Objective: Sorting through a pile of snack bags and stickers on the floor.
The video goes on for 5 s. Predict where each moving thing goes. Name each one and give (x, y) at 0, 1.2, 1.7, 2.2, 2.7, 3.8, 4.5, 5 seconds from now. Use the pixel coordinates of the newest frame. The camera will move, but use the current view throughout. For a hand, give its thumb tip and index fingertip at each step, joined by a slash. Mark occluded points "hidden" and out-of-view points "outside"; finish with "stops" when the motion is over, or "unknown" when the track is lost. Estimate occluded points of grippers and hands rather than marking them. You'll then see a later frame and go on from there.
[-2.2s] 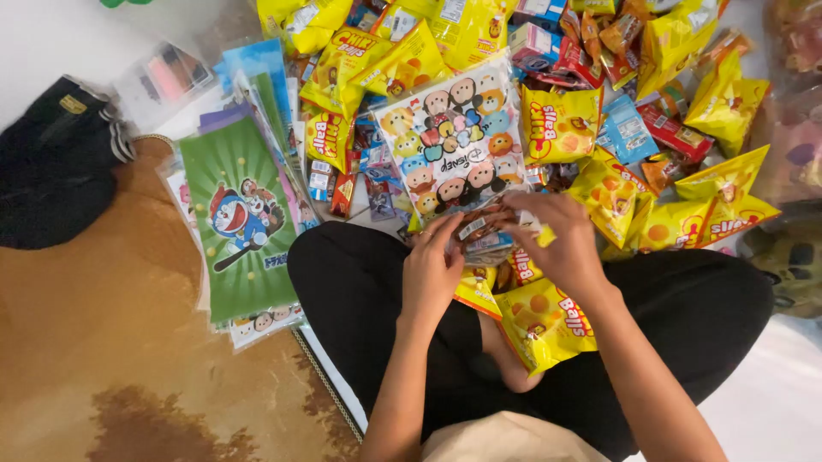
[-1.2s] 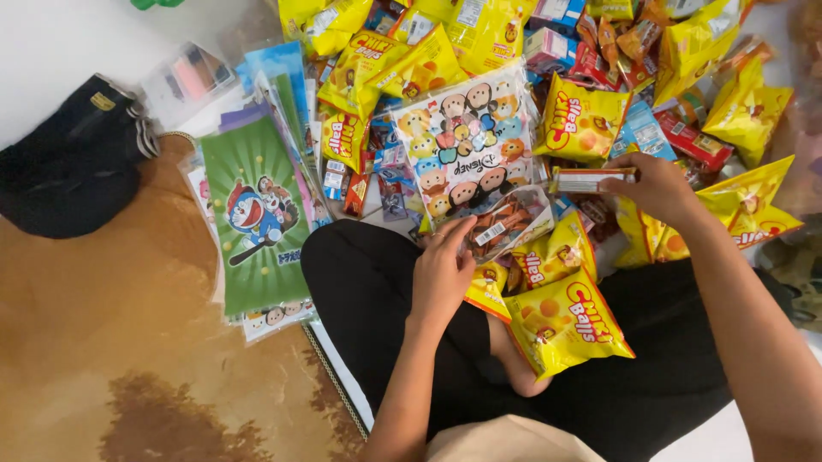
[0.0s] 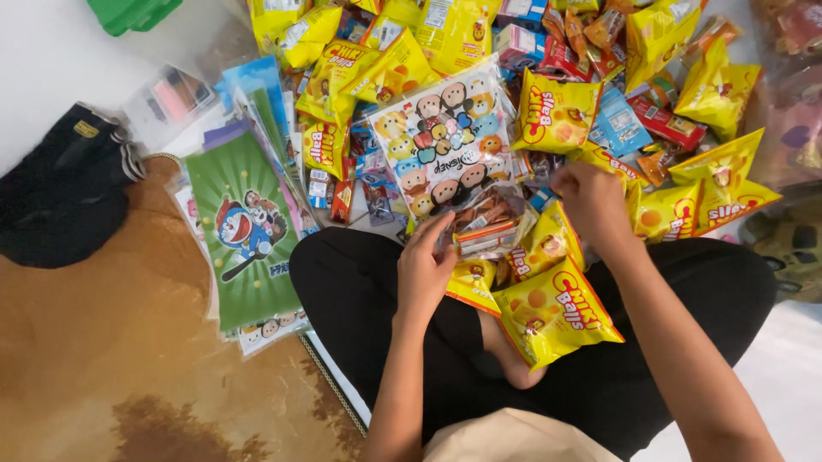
Disney Tsum Tsum gift bag: (450, 150) (448, 152) (447, 149) (466, 143) (459, 143) (496, 202) (520, 191) (524, 202)
small pink candy packet: hidden (523, 204) (480, 206) (490, 196) (489, 198) hidden hidden hidden
yellow Chiki Balls bag: (665, 214) (665, 214) (665, 214) (665, 214) (665, 214) (665, 214) (665, 214) (641, 213)
left hand: (449, 248)/(452, 211) (456, 251)/(460, 214) (454, 252)/(460, 214) (458, 246)/(468, 209) (457, 246)/(467, 207) (442, 237)/(446, 182) (470, 201)/(480, 147) (478, 214)/(486, 156)
right hand: (563, 184)/(555, 186) (532, 209)/(545, 191) (579, 175)/(564, 166) (521, 207)/(519, 195) (540, 188)/(550, 179) (575, 192)/(547, 146) (670, 137)/(668, 83) (635, 209)/(636, 181)

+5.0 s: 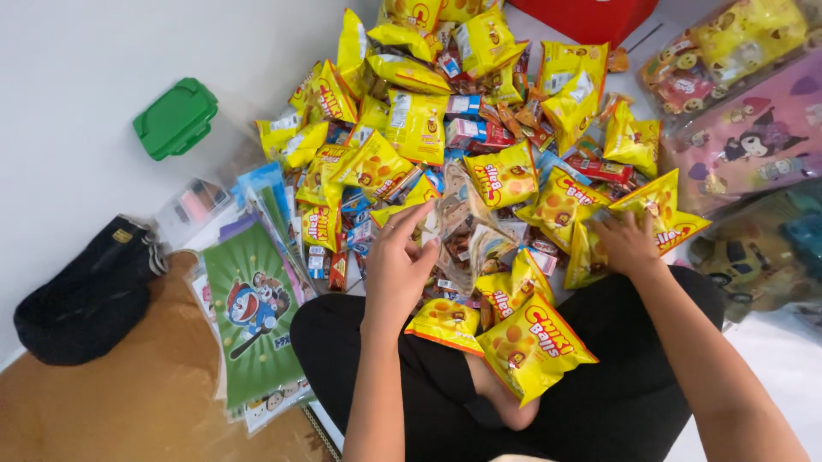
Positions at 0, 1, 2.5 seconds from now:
yellow Chiki Balls bag: (601, 248) (625, 144) (449, 237)
left hand: (432, 245)/(431, 201) (421, 240)/(425, 200) (390, 214)/(395, 170)
right hand: (597, 247)/(592, 222) (636, 143)/(632, 124) (530, 173)/(529, 170)

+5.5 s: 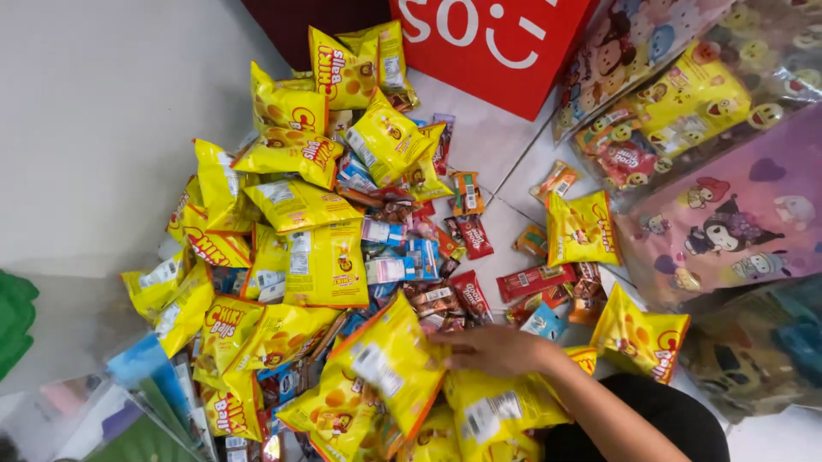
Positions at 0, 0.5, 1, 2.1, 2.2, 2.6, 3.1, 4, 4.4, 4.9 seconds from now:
green Doraemon gift bag: outside outside outside outside outside outside outside (339, 454) outside outside
yellow Chiki Balls bag: (392, 363) (405, 373) (372, 392) (342, 434) (342, 434) (342, 434) (342, 434) hidden hidden hidden
yellow Chiki Balls bag: (503, 402) outside outside outside outside outside outside hidden hidden hidden
yellow Chiki Balls bag: (582, 230) (574, 268) (539, 403) (497, 376) stops
small orange snack packet: (556, 181) (539, 208) hidden hidden hidden hidden hidden hidden hidden hidden
small orange and green snack packet: (532, 241) (519, 271) hidden hidden hidden hidden hidden hidden hidden hidden
long red snack packet: (536, 281) (506, 300) hidden hidden hidden hidden hidden hidden hidden hidden
right hand: (443, 350)/(435, 325) (506, 234)/(516, 212) (433, 401)/(427, 366) (454, 409)/(441, 380) (458, 405)/(446, 374) (446, 431)/(435, 400) outside/(416, 456) outside outside outside

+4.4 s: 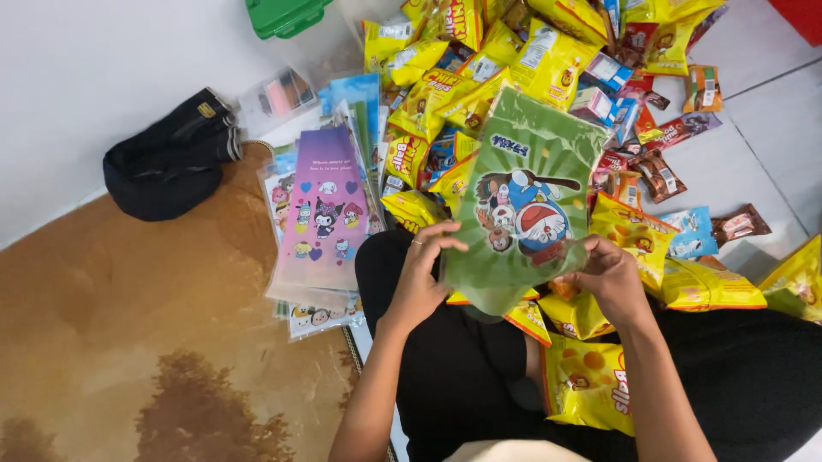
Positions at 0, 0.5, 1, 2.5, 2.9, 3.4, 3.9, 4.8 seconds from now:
green Doraemon gift bag: (524, 205) (547, 206) (489, 196) (486, 173) (486, 181) (489, 188) (482, 187) (484, 179)
orange-yellow snack packet: hidden hidden hidden hidden hidden hidden (540, 200) (495, 234)
left hand: (475, 279)/(462, 246) (488, 258)/(486, 264) (433, 312)/(466, 268) (468, 274)/(461, 226) (463, 271)/(457, 226) (462, 278)/(460, 228) (460, 273)/(458, 225) (450, 260)/(456, 226)
right hand: (552, 283)/(569, 260) (547, 292)/(558, 268) (532, 242)/(529, 236) (508, 251)/(488, 229) (484, 240)/(468, 231) (553, 231)/(556, 203) (523, 219)/(537, 187) (460, 253)/(474, 252)

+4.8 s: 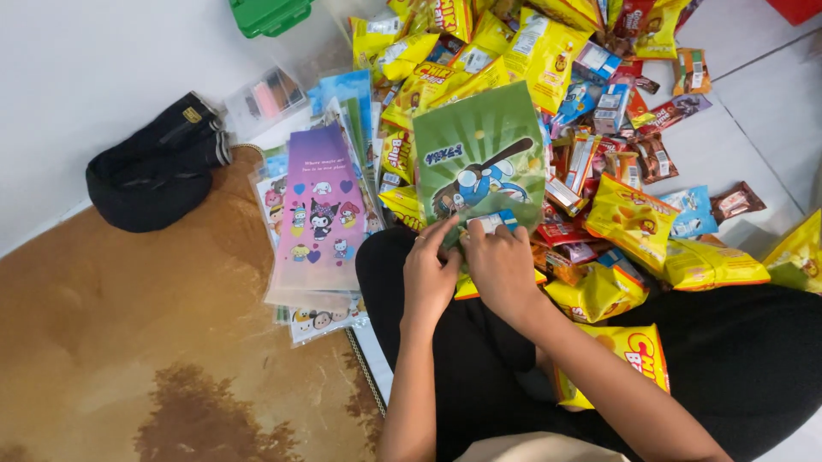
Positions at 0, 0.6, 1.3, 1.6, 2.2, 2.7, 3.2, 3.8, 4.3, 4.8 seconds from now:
orange-yellow snack packet: (497, 221) (471, 242) (472, 244) (470, 245) (474, 243) (476, 241) (478, 239) hidden hidden (484, 233)
orange wafer bar with yellow end: (563, 195) (563, 195) (571, 182) (551, 208) (470, 253) (468, 252) (471, 251) (469, 254) hidden hidden
red snack packet: hidden hidden hidden hidden (554, 228) (554, 228) (552, 219) (517, 241) (476, 248) (477, 241)
right hand: (461, 244)/(475, 242) (573, 181)/(578, 164) (581, 195)/(589, 184) (573, 223)/(578, 204) (471, 265)/(479, 255) (570, 202)/(566, 188) (539, 218)/(551, 203) (508, 246)/(528, 236) (479, 259)/(487, 250) (524, 214)/(527, 198)

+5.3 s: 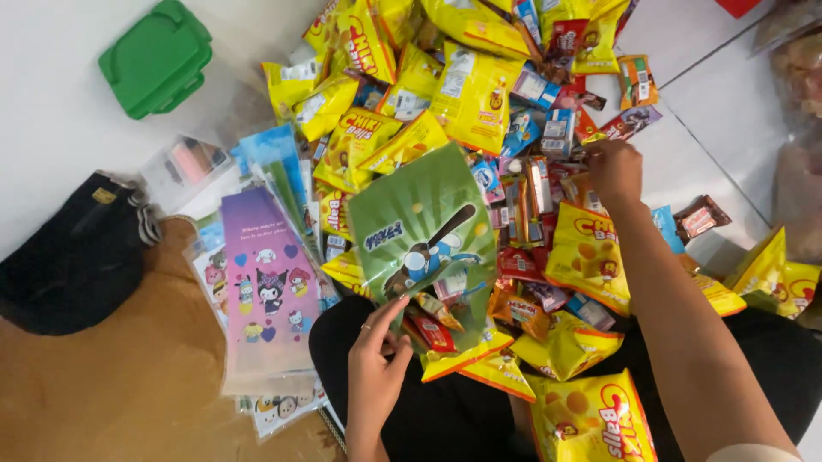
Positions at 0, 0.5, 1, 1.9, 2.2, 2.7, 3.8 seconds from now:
green Doraemon gift bag: (424, 244) (422, 239) (427, 246) (408, 255) (411, 265) (413, 264) (416, 253)
yellow Chiki Balls bag: (591, 257) (591, 257) (591, 257) (591, 257) (591, 257) (569, 267) (467, 319)
small pink and blue milk carton: (452, 285) (453, 280) (461, 282) (443, 298) (437, 304) (441, 303) hidden
red snack packet: (432, 331) (430, 324) (435, 332) (408, 363) (409, 367) (416, 370) hidden
small candy packet: hidden hidden (563, 180) (412, 324) (428, 326) (432, 327) hidden
right hand: (593, 160)/(583, 151) (575, 175)/(584, 159) (564, 215)/(553, 186) (430, 345)/(415, 315) (543, 253)/(547, 226) (563, 257)/(591, 252) (484, 329)/(485, 293)

